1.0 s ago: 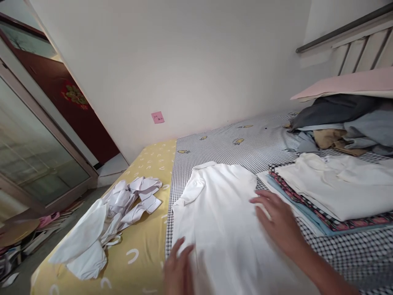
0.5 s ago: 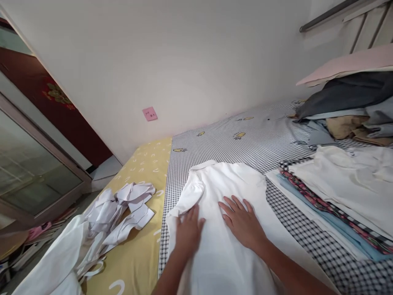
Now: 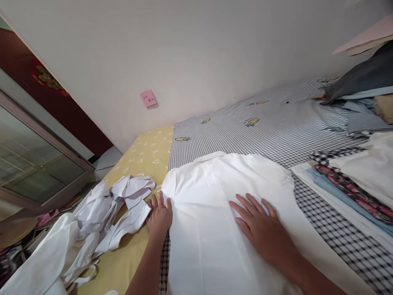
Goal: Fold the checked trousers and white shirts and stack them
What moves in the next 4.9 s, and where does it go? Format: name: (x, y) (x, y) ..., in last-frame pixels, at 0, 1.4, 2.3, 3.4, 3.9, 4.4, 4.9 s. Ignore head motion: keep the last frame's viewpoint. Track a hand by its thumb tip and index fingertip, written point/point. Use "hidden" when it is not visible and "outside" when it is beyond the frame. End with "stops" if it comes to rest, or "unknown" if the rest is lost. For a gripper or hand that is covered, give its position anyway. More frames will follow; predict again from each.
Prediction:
white short-sleeved shirt: (226, 225) (226, 225) (226, 225) (237, 249) (230, 230) stops
left hand: (167, 199)/(159, 193) (162, 235)/(159, 222) (162, 237)/(159, 223) (155, 219)/(158, 205) (172, 229)/(171, 213) (169, 229)/(164, 214) (174, 215)/(177, 200)
right hand: (240, 217)/(230, 204) (240, 214)/(231, 204) (214, 294)/(195, 271) (218, 241)/(209, 223) (220, 238)/(212, 220) (220, 238)/(212, 220) (217, 236)/(209, 217)

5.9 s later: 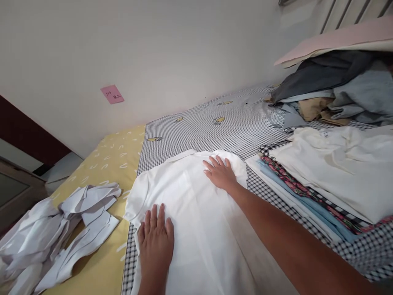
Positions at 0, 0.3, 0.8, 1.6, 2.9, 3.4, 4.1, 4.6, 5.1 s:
white short-sleeved shirt: (196, 221) (196, 221) (196, 221) (215, 252) (200, 224) (209, 235) (228, 259) (229, 261) (221, 265)
left hand: (165, 221)/(160, 206) (166, 220)/(160, 207) (162, 248)/(156, 229) outside unknown
right hand: (204, 170)/(204, 161) (208, 182)/(205, 172) (219, 227)/(213, 208) (186, 262)/(183, 237) (133, 238)/(130, 219) unknown

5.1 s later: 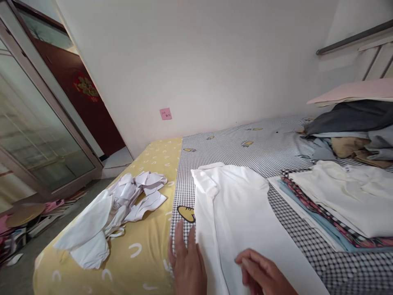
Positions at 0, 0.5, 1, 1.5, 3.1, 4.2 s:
white short-sleeved shirt: (241, 225) (234, 211) (236, 210) (237, 206) hidden (234, 227)
left hand: (193, 246)/(194, 229) (205, 210)/(208, 198) (206, 210)/(206, 196) (207, 210)/(206, 198) (203, 206)/(203, 196) (203, 210)/(199, 200)
right hand: (238, 244)/(232, 253) (216, 184)/(214, 183) (209, 174)/(209, 175) (199, 183)/(197, 177) unknown

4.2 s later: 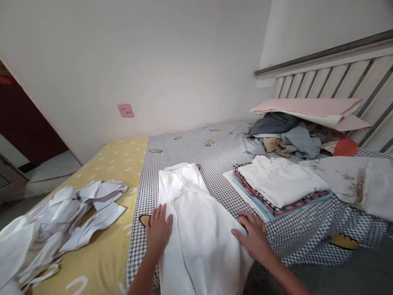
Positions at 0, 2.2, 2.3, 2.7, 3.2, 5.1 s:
white short-sleeved shirt: (198, 225) hidden (191, 231) (195, 232) (195, 232) (190, 218)
right hand: (234, 227)/(238, 228) (205, 226)/(200, 212) (209, 237)/(202, 222) (258, 271)/(245, 262) (242, 249)/(223, 240) (205, 192)/(204, 188)

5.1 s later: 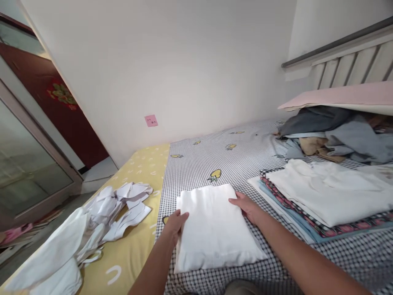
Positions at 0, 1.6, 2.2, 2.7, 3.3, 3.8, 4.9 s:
right hand: (227, 199)/(226, 195) (211, 228)/(209, 214) unknown

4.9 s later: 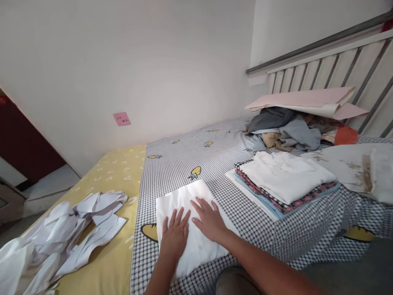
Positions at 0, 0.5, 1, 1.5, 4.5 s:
white short-sleeved shirt: (190, 224) (190, 224) (190, 224) (190, 224) (272, 166)
left hand: (184, 225)/(189, 211) (185, 225)/(189, 211) (184, 225)/(189, 212) (143, 250)/(144, 236) unknown
right hand: (193, 216)/(191, 202) (192, 197)/(192, 186) (229, 240)/(220, 224) (231, 242)/(223, 219) (293, 159)/(298, 154)

